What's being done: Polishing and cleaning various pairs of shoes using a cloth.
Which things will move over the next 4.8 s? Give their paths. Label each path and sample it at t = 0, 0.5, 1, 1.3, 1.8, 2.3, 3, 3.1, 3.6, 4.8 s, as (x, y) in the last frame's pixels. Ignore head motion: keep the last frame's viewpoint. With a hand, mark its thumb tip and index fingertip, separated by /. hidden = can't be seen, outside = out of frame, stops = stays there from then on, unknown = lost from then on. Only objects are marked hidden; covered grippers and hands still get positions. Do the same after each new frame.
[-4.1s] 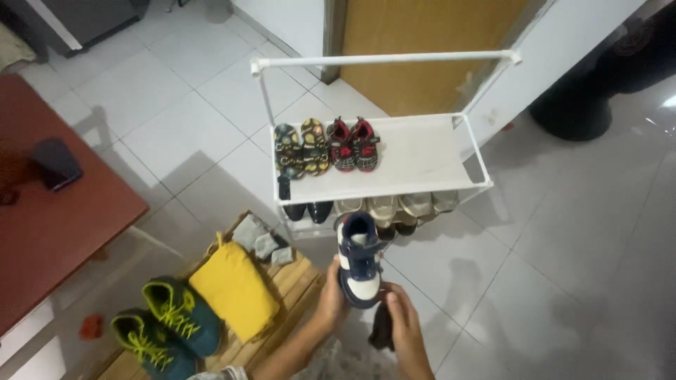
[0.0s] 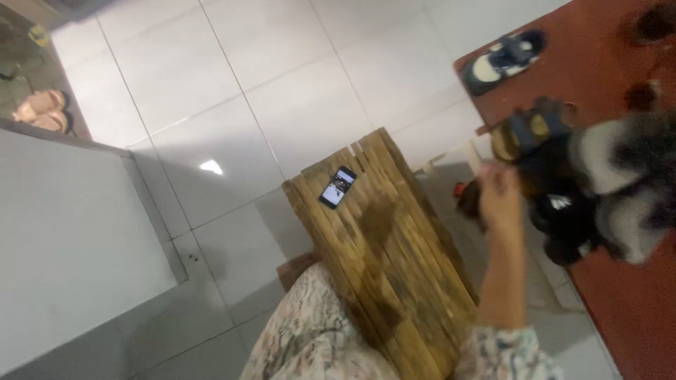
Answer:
navy and white toddler sneaker: (504, 61) (502, 63) (498, 74) (406, 163) (379, 276) (455, 343) outside outside outside (461, 359)
dark brown cloth: (470, 203) (479, 160) (487, 119) (420, 203) (451, 309) (448, 359) outside outside outside outside
right hand: (483, 170)/(493, 166) (500, 69)/(542, 51) (496, 90)/(528, 74) (411, 178)/(426, 164) (445, 309)/(472, 275) (443, 379)/(458, 355) outside outside outside outside

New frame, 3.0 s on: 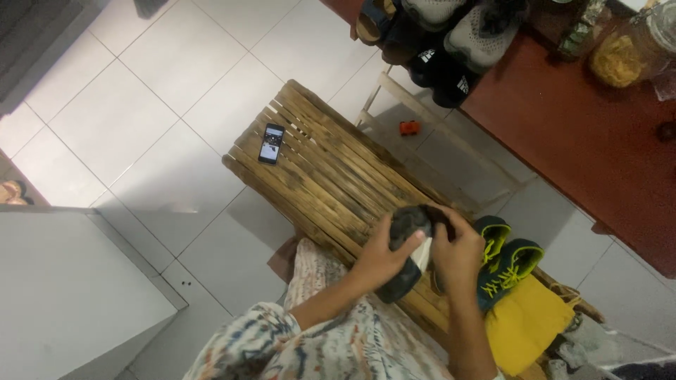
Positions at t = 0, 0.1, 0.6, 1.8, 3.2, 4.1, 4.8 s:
navy and white toddler sneaker: (408, 251) (400, 243) (427, 271) (380, 199) (340, 130) (347, 139) (385, 245)
dark brown cloth: (440, 224) (421, 235) (460, 228) (394, 259) (407, 183) (385, 175) (452, 223)
left hand: (426, 227)/(403, 211) (416, 219)/(397, 206) (431, 232)/(416, 243) (350, 190)/(356, 181) (316, 93)/(357, 111) (345, 104)/(370, 132) (408, 204)/(420, 226)
right hand: (437, 227)/(433, 207) (425, 245)/(417, 222) (463, 237)/(466, 213) (411, 272)/(404, 243) (399, 204)/(411, 168) (386, 191)/(390, 161) (449, 240)/(446, 206)

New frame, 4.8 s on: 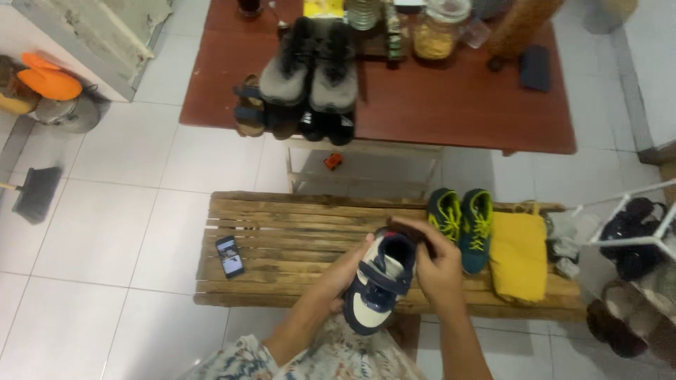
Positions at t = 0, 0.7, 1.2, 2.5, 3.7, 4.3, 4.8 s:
navy and white toddler sneaker: (379, 281) outside outside (672, 254) outside outside outside
dark brown cloth: (412, 232) outside outside (662, 307) outside outside outside
left hand: (373, 237)/(393, 245) (525, 338)/(527, 332) (581, 366)/(579, 355) (670, 234)/(642, 208) outside outside (566, 314)/(544, 308)
right hand: (419, 245)/(399, 223) outside/(553, 376) outside (669, 310)/(657, 297) outside outside outside

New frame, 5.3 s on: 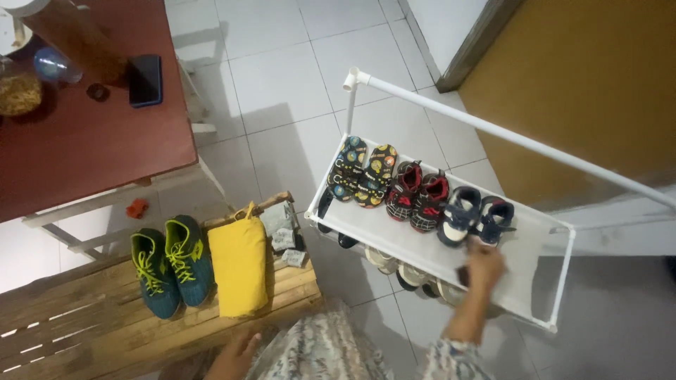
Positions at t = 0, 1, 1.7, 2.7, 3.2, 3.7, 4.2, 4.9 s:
dark brown cloth: (465, 274) hidden (93, 324) outside outside outside outside outside
left hand: (259, 336)/(258, 331) (232, 348)/(241, 346) outside unknown
right hand: (473, 236)/(472, 252) (388, 249)/(389, 252) (65, 297)/(72, 300) outside outside outside outside outside

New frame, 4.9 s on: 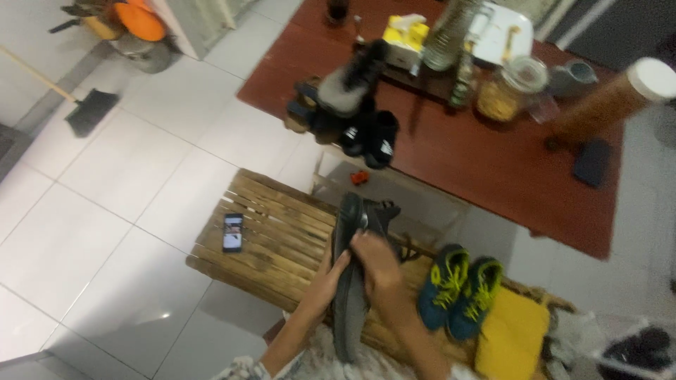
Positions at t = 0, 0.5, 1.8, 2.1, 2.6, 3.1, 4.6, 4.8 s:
dark brown cloth: (359, 241) hidden (538, 295) (512, 353) (496, 318) (460, 326) (372, 320) (392, 303)
gray and black running shoe: (355, 269) (411, 293) (504, 342) (482, 328) (489, 344) (455, 312) (379, 287) (378, 297)
left hand: (342, 250)/(330, 230) (399, 261)/(379, 237) (480, 306)/(452, 272) (456, 299)/(431, 275) (461, 305)/(454, 286) (427, 283)/(419, 269) (362, 274)/(378, 282) (363, 278)/(379, 283)
right hand: (354, 269)/(355, 239) (419, 283)/(402, 257) (544, 315)/(532, 297) (521, 372)/(510, 354) (493, 339)/(485, 327) (471, 344)/(453, 323) (382, 334)/(367, 319) (395, 312)/(387, 295)

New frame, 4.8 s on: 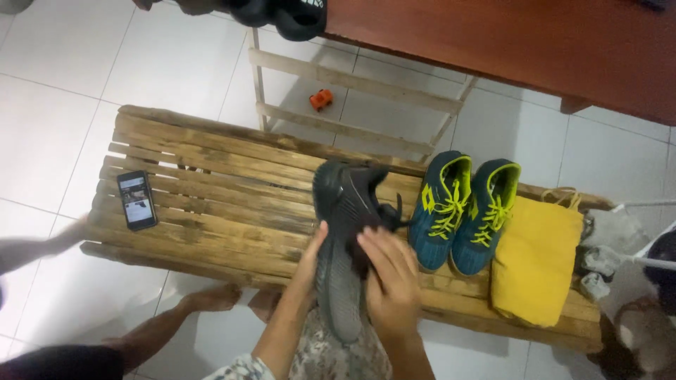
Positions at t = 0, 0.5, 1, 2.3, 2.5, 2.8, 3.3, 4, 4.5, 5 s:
dark brown cloth: (364, 253) (381, 267) (384, 290) (390, 243) (385, 262) (373, 302) (375, 285) (445, 356) (467, 293) (439, 230)
gray and black running shoe: (346, 245) (341, 239) (331, 240) (347, 279) (343, 283) (334, 278) (320, 261) (357, 316) (361, 317) outside
left hand: (324, 222)/(351, 224) (318, 218)/(345, 216) (304, 214)/(333, 210) (319, 242)/(350, 259) (314, 253)/(340, 256) (299, 253)/(310, 253) (281, 287)/(299, 263) (283, 323)/(318, 305) (287, 326)/(309, 283) outside/(315, 288)
right hand: (371, 266)/(353, 243) (396, 292)/(377, 274) (394, 293)/(386, 278) (386, 249)/(384, 218) (382, 268)/(379, 256) (367, 296)/(367, 277) (362, 285)/(369, 255) (438, 322)/(371, 325) (486, 278)/(421, 254) (424, 234)/(428, 198)

